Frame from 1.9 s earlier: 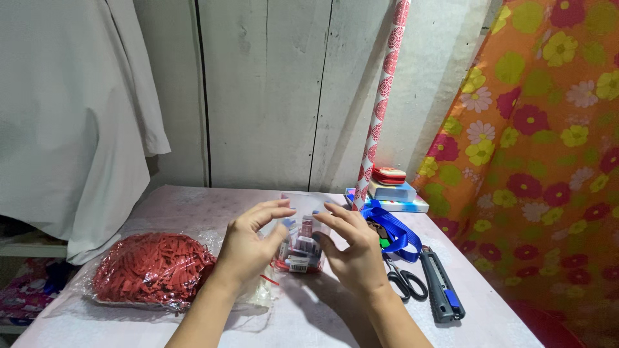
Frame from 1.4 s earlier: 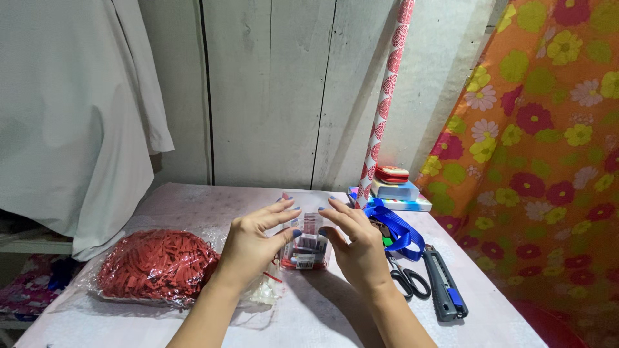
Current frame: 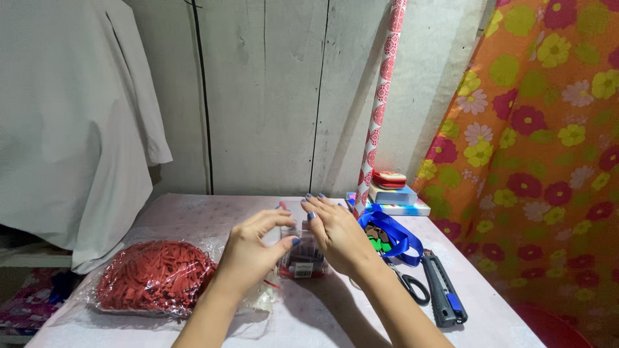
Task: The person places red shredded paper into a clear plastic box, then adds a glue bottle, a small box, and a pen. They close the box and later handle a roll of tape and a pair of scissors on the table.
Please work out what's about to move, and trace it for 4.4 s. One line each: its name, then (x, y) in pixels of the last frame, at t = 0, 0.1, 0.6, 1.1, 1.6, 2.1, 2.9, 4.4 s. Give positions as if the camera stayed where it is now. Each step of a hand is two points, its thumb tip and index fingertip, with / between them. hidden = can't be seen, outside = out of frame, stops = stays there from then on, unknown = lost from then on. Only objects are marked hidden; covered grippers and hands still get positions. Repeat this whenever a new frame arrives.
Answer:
plastic bag of red shredded paper: (157, 276) (157, 276) (163, 271) (194, 250) (226, 237) (227, 240) (232, 239) (237, 248)
clear plastic box with stationery: (304, 244) (303, 244) (302, 241) (312, 226) (332, 221) stops
left hand: (295, 240)/(294, 221) (289, 232)/(284, 200) (233, 305)/(222, 273) (244, 297)/(239, 284) (262, 275)/(252, 263) (269, 266)/(273, 237) (264, 282)/(276, 266) (251, 280)/(248, 278)
right hand: (310, 218)/(305, 202) (311, 217)/(305, 200) (310, 243)/(311, 214) (311, 231)/(307, 196) (308, 261)/(298, 260) (297, 286)/(311, 281) (300, 259)/(294, 244) (298, 313)/(300, 302)

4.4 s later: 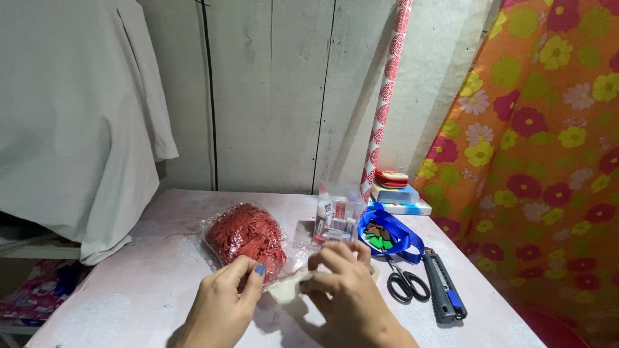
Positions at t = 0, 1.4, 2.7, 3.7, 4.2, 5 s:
plastic bag of red shredded paper: (246, 240) (247, 243) (251, 240) (256, 244) (258, 246) (265, 251)
left hand: (258, 272)/(254, 270) (259, 293)/(260, 281) (251, 306)/(280, 286) (251, 302)/(276, 285) (254, 307)/(273, 287) (257, 269)/(265, 259)
right hand: (304, 305)/(306, 294) (311, 286)/(300, 271) (306, 292)/(301, 273) (317, 286)/(307, 265) (315, 300)/(301, 295) (301, 276)/(298, 271)

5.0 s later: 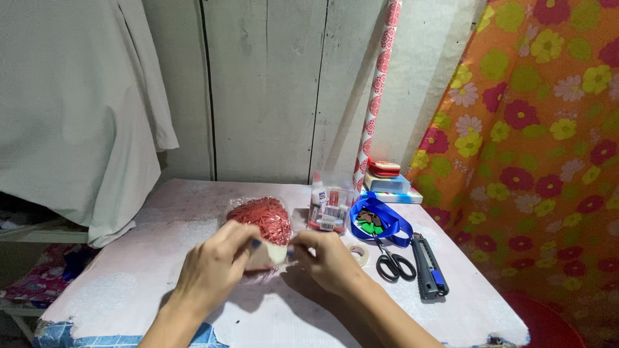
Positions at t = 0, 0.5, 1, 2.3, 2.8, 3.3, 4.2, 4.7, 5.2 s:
plastic bag of red shredded paper: (259, 228) (261, 240) (262, 241) (264, 219) (266, 201) (208, 200) (203, 199) stops
clear plastic box with stationery: (330, 205) (330, 205) (330, 205) (330, 205) (330, 205) (330, 205) (327, 199) (286, 218) (287, 218)
roll of clear tape: (357, 254) (357, 254) (357, 254) (357, 254) (357, 254) (357, 254) (357, 254) (357, 254) (344, 249)
left hand: (251, 244)/(259, 236) (253, 211)/(256, 209) (255, 216)/(244, 209) (247, 210)/(258, 191) (265, 219)/(253, 202) (200, 202)/(194, 197) (309, 219)/(309, 177) (273, 226)/(268, 199) (274, 233)/(271, 198)
right hand: (293, 252)/(290, 247) (290, 218)/(295, 221) (291, 228)/(280, 203) (293, 229)/(291, 184) (287, 210)/(285, 205) (307, 215)/(306, 228) (339, 211)/(345, 176) (301, 225)/(303, 193) (338, 254)/(355, 238)

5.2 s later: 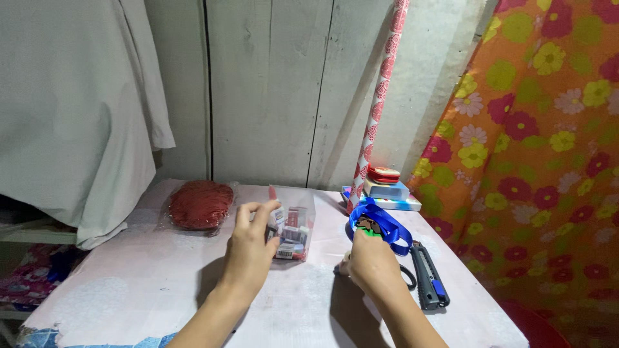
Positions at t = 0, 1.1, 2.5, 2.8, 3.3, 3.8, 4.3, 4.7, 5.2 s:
clear plastic box with stationery: (291, 226) (298, 209) stops
roll of clear tape: (347, 260) (302, 252) (304, 253) (305, 253) (308, 249) (309, 250) (309, 249) (310, 250) (303, 246)
left hand: (277, 241)/(275, 205) (292, 256)/(298, 231) (293, 255)/(291, 211) (293, 257)/(297, 219) (298, 254)/(303, 236) (296, 256)/(304, 236) (300, 257)/(302, 230) (299, 255)/(299, 241) (295, 258)/(297, 233)
right hand: (341, 264)/(358, 249) (316, 254)/(299, 241) (316, 255)/(308, 253) (315, 252)/(311, 252) (325, 252)/(312, 247) (319, 254)/(311, 250) (322, 251)/(314, 247) (321, 250)/(312, 247) (314, 246)/(306, 250)

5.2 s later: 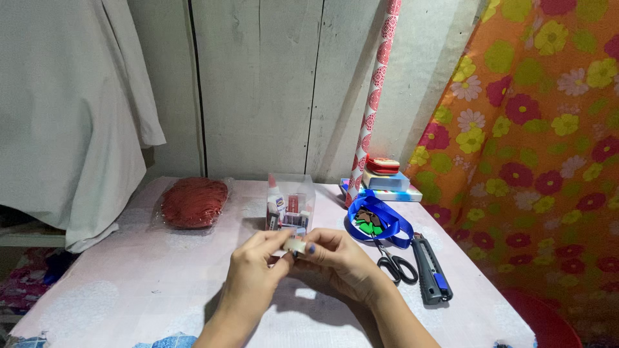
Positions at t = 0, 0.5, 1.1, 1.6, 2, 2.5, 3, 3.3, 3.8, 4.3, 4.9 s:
roll of clear tape: (296, 247) (297, 251) (299, 252) (304, 249) (307, 253) (307, 252) (303, 251) (305, 256) (305, 252) (302, 259) (302, 264)
left hand: (290, 257)/(292, 231) (287, 252)/(290, 232) (287, 253)/(291, 233) (289, 255)/(292, 234) (294, 259)/(298, 238) (293, 260)/(304, 236) (294, 254)/(289, 214) (296, 265)/(292, 212) (298, 257)/(276, 196) (301, 264)/(290, 207) (305, 275)/(296, 212)
right hand: (310, 245)/(302, 249) (309, 249)/(300, 249) (310, 252)/(303, 253) (315, 250)/(307, 252) (313, 251)/(307, 250) (315, 252)/(306, 250) (320, 251)/(307, 246) (316, 255)/(307, 251) (324, 253)/(310, 246) (319, 258)/(306, 256) (315, 263)/(303, 265)

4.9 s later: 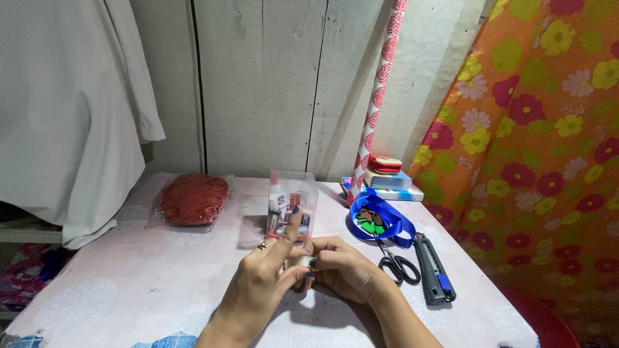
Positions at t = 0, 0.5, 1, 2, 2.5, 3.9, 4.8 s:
roll of clear tape: (303, 263) (302, 266) (302, 261) (305, 264) (305, 264) (304, 261) (293, 244)
left hand: (306, 274)/(298, 209) (305, 267)/(281, 198) (300, 259)/(272, 193) (304, 267)/(293, 202) (304, 267)/(295, 204) (302, 261)/(280, 196) (301, 259)/(288, 206)
right hand: (316, 261)/(304, 264) (315, 265)/(309, 266) (314, 261)/(303, 266) (309, 262)/(301, 267) (307, 265)/(304, 266) (317, 258)/(304, 265) (305, 233)/(293, 228)

